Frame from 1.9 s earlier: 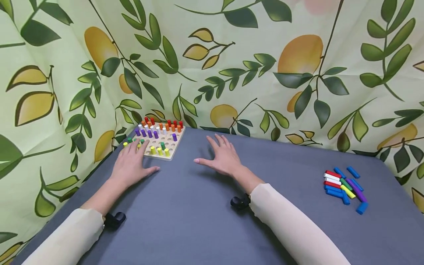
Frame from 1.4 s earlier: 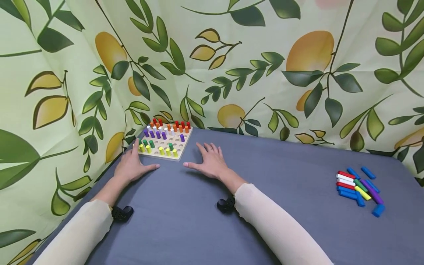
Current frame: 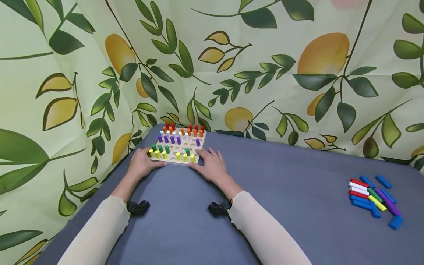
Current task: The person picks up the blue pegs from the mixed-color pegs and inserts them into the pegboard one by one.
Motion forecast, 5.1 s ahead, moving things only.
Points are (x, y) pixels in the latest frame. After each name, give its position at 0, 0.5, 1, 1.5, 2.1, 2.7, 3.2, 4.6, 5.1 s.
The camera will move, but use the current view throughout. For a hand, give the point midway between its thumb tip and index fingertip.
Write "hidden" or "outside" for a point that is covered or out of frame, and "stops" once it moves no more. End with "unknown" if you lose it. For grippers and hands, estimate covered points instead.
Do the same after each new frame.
wooden pegboard with colored pegs: (178, 146) (192, 150) (206, 154) (222, 157) (243, 159) (271, 162) (277, 163) stops
left hand: (157, 156) (171, 161) (184, 163) (201, 166) (222, 166) (251, 169) (256, 171) stops
right hand: (194, 157) (208, 163) (225, 167) (243, 173) (266, 175) (299, 180) (305, 180) (409, 200) (409, 213)

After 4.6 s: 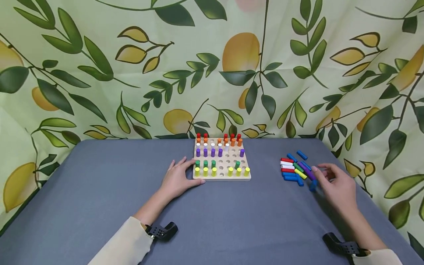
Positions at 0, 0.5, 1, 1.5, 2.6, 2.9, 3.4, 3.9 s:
blue peg: (313, 185) (313, 185) (314, 182) (316, 182) (319, 180) (318, 178) (309, 171) (277, 151)
right hand: (319, 168) (321, 178) (317, 179) (318, 183) (321, 179) (321, 177) (315, 168) (282, 148)

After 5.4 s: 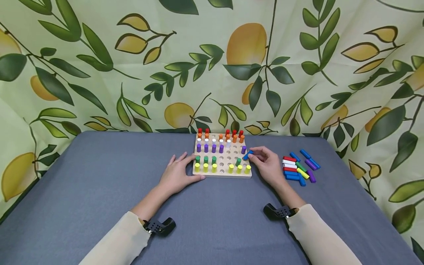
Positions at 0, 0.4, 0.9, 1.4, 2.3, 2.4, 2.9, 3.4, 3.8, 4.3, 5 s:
blue peg: (315, 163) (315, 163) (315, 163) (315, 163) (315, 163) (315, 163) (315, 163) (316, 162) (315, 162) (313, 160) (311, 151)
right hand: (252, 153) (250, 154) (249, 155) (248, 155) (286, 140) (293, 140) (314, 150) (316, 158) (317, 158) (318, 160) (313, 147)

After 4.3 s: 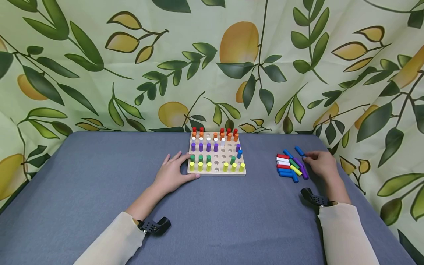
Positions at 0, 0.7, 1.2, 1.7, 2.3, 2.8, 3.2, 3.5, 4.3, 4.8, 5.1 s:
blue peg: (305, 158) (303, 148) (291, 145) (273, 140) (249, 127) (236, 130) (235, 135) (235, 142) (233, 151) stops
right hand: (310, 157) (305, 145) (294, 140) (278, 135) (252, 121) (238, 125) (240, 132) (240, 139) (236, 149) stops

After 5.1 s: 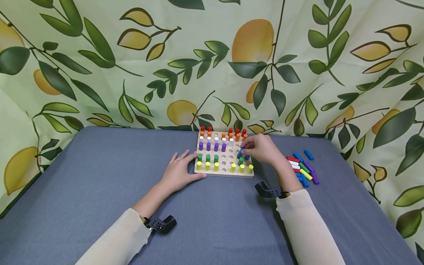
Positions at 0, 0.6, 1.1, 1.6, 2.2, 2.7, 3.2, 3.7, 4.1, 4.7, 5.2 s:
right hand: (244, 152) (245, 152) (245, 152) (245, 152) (243, 153) (243, 154) (244, 154) (270, 142) (303, 137) (314, 148) (313, 153)

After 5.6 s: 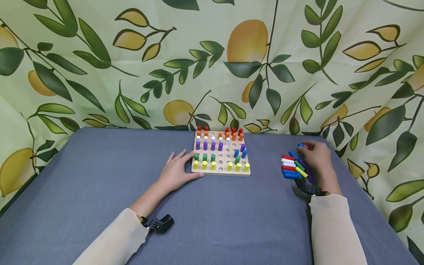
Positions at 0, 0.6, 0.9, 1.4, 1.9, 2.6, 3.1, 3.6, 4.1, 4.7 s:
blue peg: (301, 146) (277, 134) (256, 137) (236, 141) (230, 148) (228, 152) stops
right hand: (306, 144) (278, 132) (256, 135) (237, 139) (232, 145) (230, 150) (230, 150) (229, 151) (229, 151) (244, 140)

